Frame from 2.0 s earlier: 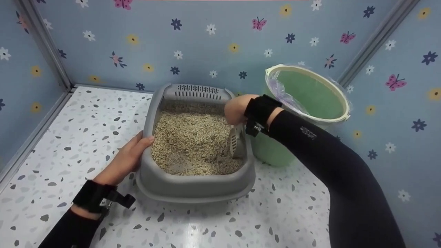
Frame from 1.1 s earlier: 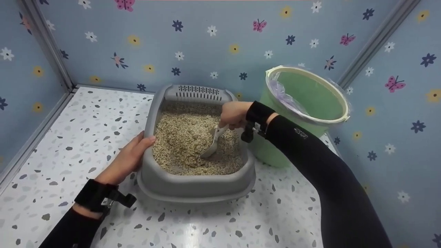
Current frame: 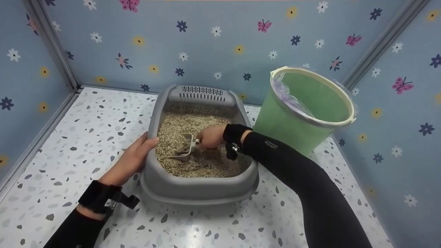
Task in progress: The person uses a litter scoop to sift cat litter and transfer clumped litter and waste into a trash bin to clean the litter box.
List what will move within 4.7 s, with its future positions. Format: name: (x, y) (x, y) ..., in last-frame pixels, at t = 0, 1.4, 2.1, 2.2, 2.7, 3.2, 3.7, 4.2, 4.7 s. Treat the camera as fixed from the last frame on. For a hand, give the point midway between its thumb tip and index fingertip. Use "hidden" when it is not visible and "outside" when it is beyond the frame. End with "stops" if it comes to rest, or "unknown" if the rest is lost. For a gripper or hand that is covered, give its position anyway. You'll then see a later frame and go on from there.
beige slotted litter scoop: (185, 146) (192, 118) (203, 109) (205, 109) (214, 112) (223, 120) (228, 126) (225, 126) (228, 132)
right hand: (197, 144) (210, 122) (220, 116) (223, 116) (230, 118) (239, 125) (245, 130) stops

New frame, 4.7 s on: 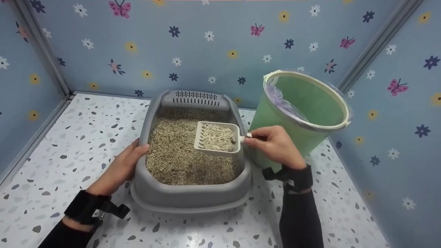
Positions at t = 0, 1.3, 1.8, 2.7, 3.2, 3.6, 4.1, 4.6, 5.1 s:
beige slotted litter scoop: (221, 138) (226, 144) (216, 141) (223, 144) (226, 145) (221, 146) (217, 146) (221, 143) (220, 138)

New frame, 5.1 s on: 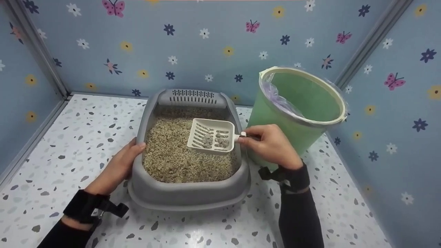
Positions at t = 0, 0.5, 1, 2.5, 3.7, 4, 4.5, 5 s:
beige slotted litter scoop: (216, 136) (223, 121) (271, 81) (293, 84) (221, 111) (206, 121) (196, 129) (193, 128)
right hand: (231, 138) (243, 126) (286, 96) (317, 96) (238, 114) (221, 123) (216, 130) (209, 132)

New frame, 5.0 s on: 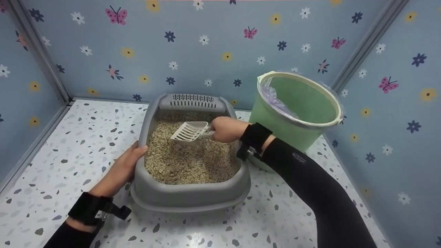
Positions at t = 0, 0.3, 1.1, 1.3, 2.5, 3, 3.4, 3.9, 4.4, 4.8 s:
beige slotted litter scoop: (194, 132) (190, 132) (188, 142) (197, 146) stops
gray plastic litter box: (191, 152) (191, 152) (191, 152) (191, 152) (191, 152) (191, 152) (191, 152) (190, 151) (186, 151) (182, 151)
left hand: (137, 137) (138, 138) (138, 137) (137, 138) (138, 138) (137, 137) (141, 148) (143, 150) (132, 154) (125, 157)
right hand: (209, 135) (206, 134) (204, 139) (202, 132) (240, 131) (242, 143) (239, 149) (236, 152) (234, 150) (232, 156)

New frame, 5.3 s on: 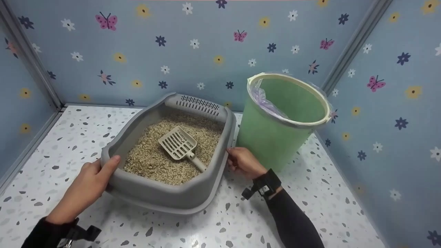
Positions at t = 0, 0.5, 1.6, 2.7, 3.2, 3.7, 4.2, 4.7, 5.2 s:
gray plastic litter box: (172, 152) (165, 153) (162, 151) (160, 147) (159, 145) (162, 141) (164, 139) stops
left hand: (110, 155) (96, 147) (102, 156) (95, 149) (93, 156) (92, 147) (97, 151) (95, 149) (98, 139)
right hand: (223, 151) (217, 156) (225, 151) (228, 153) (232, 149) (230, 160) (232, 158) (229, 154) (225, 161)

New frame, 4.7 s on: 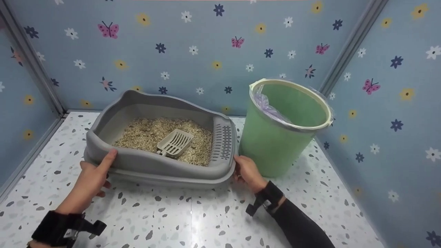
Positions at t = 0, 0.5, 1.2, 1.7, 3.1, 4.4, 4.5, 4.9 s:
gray plastic litter box: (163, 142) (166, 141) (168, 144) (168, 145) (176, 145) (180, 147) stops
left hand: (97, 153) (99, 144) (107, 142) (122, 151) (130, 151) (132, 143) stops
right hand: (228, 157) (224, 164) (224, 166) (228, 159) (236, 158) (234, 166) (233, 160) (232, 165)

